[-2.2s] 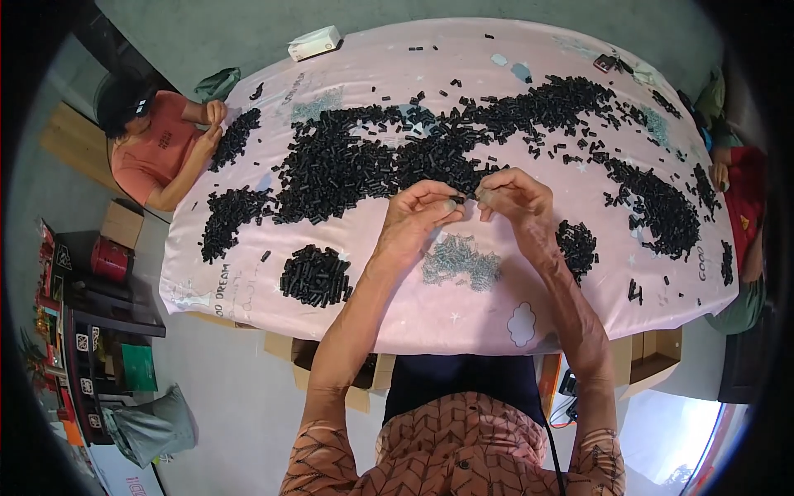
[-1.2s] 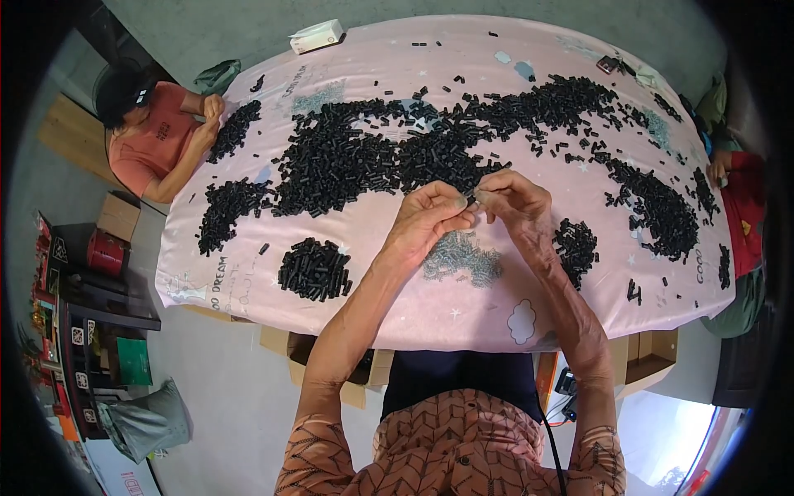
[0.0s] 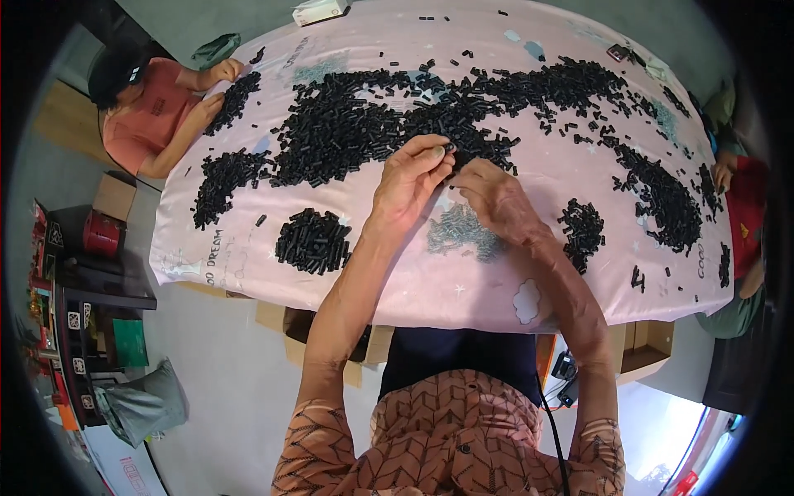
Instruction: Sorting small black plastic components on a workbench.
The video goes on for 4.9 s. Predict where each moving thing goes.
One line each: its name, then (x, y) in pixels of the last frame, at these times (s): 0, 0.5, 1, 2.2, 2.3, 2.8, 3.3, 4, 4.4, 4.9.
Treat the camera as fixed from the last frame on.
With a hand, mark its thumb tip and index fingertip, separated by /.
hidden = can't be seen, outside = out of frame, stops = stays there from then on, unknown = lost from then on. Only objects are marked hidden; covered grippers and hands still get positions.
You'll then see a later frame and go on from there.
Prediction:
small black plastic piece: (449, 149) (442, 150) (447, 159) (459, 162) (459, 163) (462, 166) (464, 168) (465, 172) stops
left hand: (432, 153)/(437, 141) (429, 153)/(434, 143) (438, 165)/(441, 151) (451, 169)/(454, 154) (452, 172)/(455, 156) (456, 174)/(459, 159) (458, 177)/(462, 161) (455, 175)/(462, 164) (457, 178)/(464, 170) (454, 180)/(463, 174)
right hand: (467, 192)/(456, 187) (463, 186)/(458, 181) (480, 171)/(473, 165) (483, 178)/(481, 162) (478, 180)/(478, 164) (482, 179)/(480, 167) (485, 179)/(482, 164) (483, 183)/(483, 176) (487, 185)/(483, 176) (479, 188)/(475, 181)

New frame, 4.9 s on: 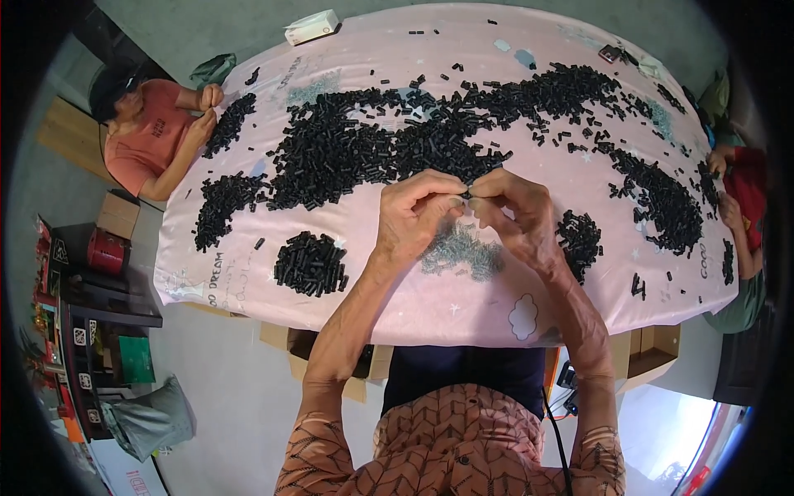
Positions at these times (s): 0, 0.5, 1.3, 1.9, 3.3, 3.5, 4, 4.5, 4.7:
small black plastic piece: (465, 195) (463, 195) (460, 212) (462, 216) (471, 217) (465, 213) (314, 253) (273, 274) hidden
left hand: (454, 199)/(463, 192) (451, 197)/(462, 183) (452, 211)/(457, 175) (453, 220)/(461, 184) (460, 198)/(473, 184) (457, 205)/(469, 186) (331, 236)/(329, 229) (281, 256)/(279, 243) (226, 485)/(235, 444)
right hand: (479, 206)/(474, 199) (468, 213)/(473, 200) (459, 234)/(461, 193) (456, 236)/(462, 196) (459, 229)/(475, 209) (454, 224)/(468, 205) (462, 210)/(475, 175) (473, 196)/(480, 173) (473, 191)/(479, 169)

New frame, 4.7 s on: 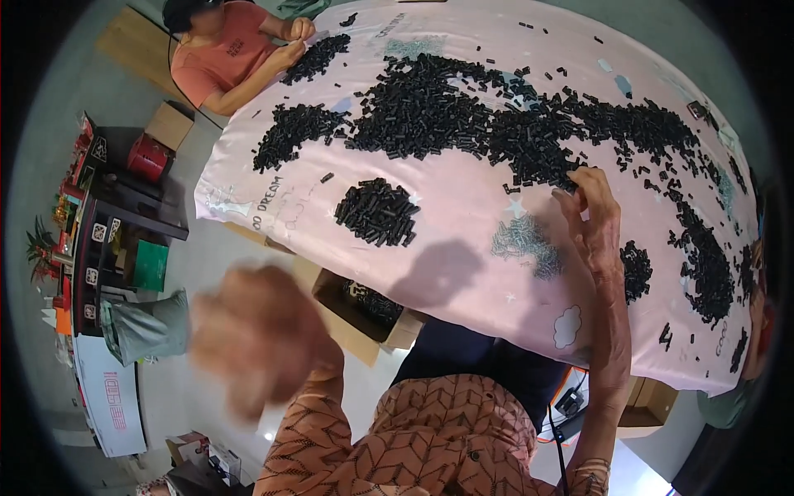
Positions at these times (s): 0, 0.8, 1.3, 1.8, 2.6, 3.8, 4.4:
small black plastic piece: hidden hidden hidden hidden hidden (515, 158) (546, 194)
left hand: (256, 423)/(286, 375) outside outside (518, 242)/(511, 220) (522, 173)/(537, 170) (512, 167)/(521, 157) (547, 193)/(545, 188)
right hand: (557, 193)/(570, 174) (547, 204)/(552, 195) (552, 206)/(556, 194) (579, 194)/(579, 194) (580, 190)/(579, 191) (548, 224)/(546, 220) (568, 209)/(566, 207)

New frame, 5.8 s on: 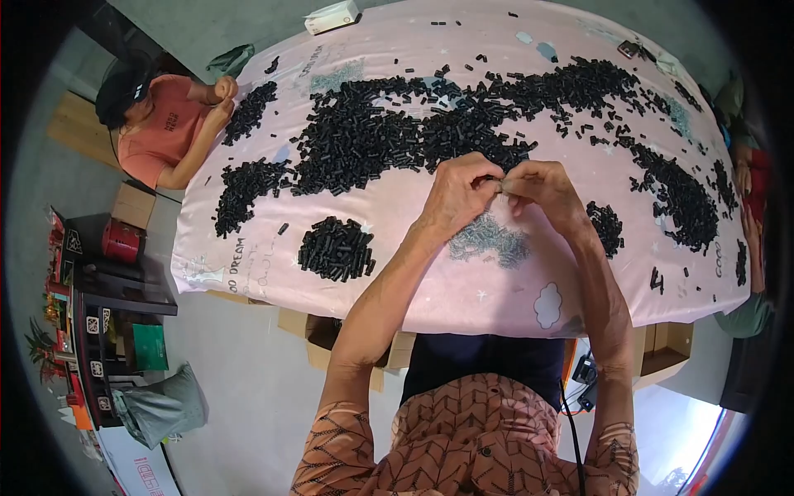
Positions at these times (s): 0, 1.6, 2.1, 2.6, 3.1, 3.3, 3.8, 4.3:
small black plastic piece: (499, 185) hidden (494, 171) (499, 165) (499, 169) (503, 176) stops
left hand: (494, 182)/(499, 178) (497, 195)/(495, 191) (488, 173)/(494, 158) (489, 169)/(494, 156) (490, 170)/(494, 161) (490, 169)/(494, 160) (489, 173)/(493, 163) (495, 170)/(498, 166)
right hand: (508, 183)/(507, 188) (519, 199)/(516, 195) (518, 174)/(513, 168) stops

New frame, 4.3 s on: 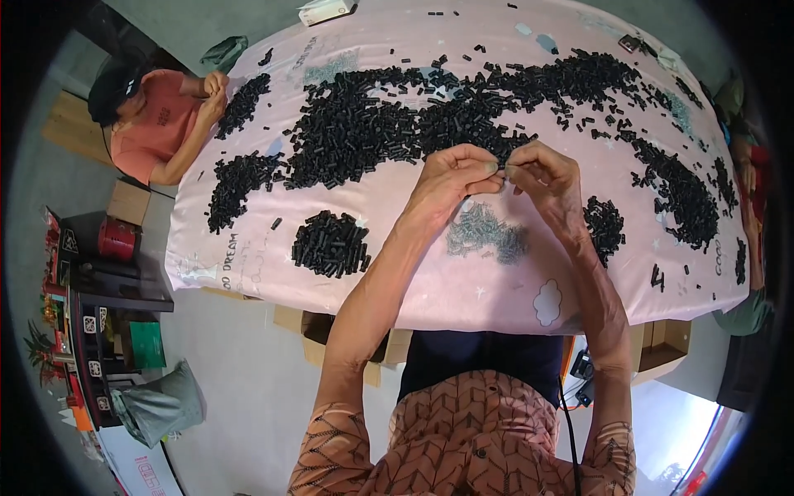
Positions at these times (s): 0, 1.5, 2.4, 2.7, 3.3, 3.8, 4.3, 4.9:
small black plastic piece: (501, 171) (476, 142) (487, 152) (496, 157) stops
left hand: (490, 164)/(494, 160) (464, 142)/(470, 134) (477, 150)/(483, 143) (485, 156)/(493, 150) (489, 157)/(496, 151) (490, 159)/(496, 153) (495, 170)/(498, 158) (494, 166)/(499, 154)
right hand: (514, 170)/(512, 167) (510, 187)/(505, 180) (512, 167)/(509, 161) (512, 169)/(510, 159) (517, 171)/(515, 161) (518, 172)/(516, 166) (517, 175)/(515, 168) (511, 176)/(509, 163)

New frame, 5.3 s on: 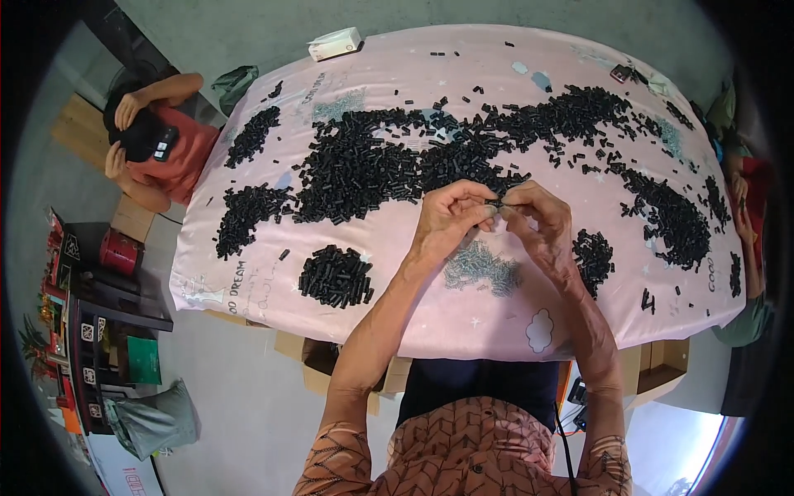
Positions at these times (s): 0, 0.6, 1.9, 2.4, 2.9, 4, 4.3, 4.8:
small black plastic piece: (495, 202) (495, 207) (488, 217) (489, 223) (493, 223) (495, 224) (495, 224) (459, 232)
left hand: (492, 209)/(495, 197) (488, 211)/(493, 202) (482, 216)/(490, 189) (482, 218)/(488, 192) (484, 220)/(492, 195) (481, 207)/(498, 193) (487, 217)/(499, 193) (450, 243)/(452, 232)
right hand: (510, 212)/(509, 204) (512, 217)/(504, 209) (487, 234)/(500, 202) (484, 241)/(487, 204) (486, 236)/(492, 208) (489, 235)/(498, 212) (487, 236)/(494, 208) (498, 225)/(508, 193)

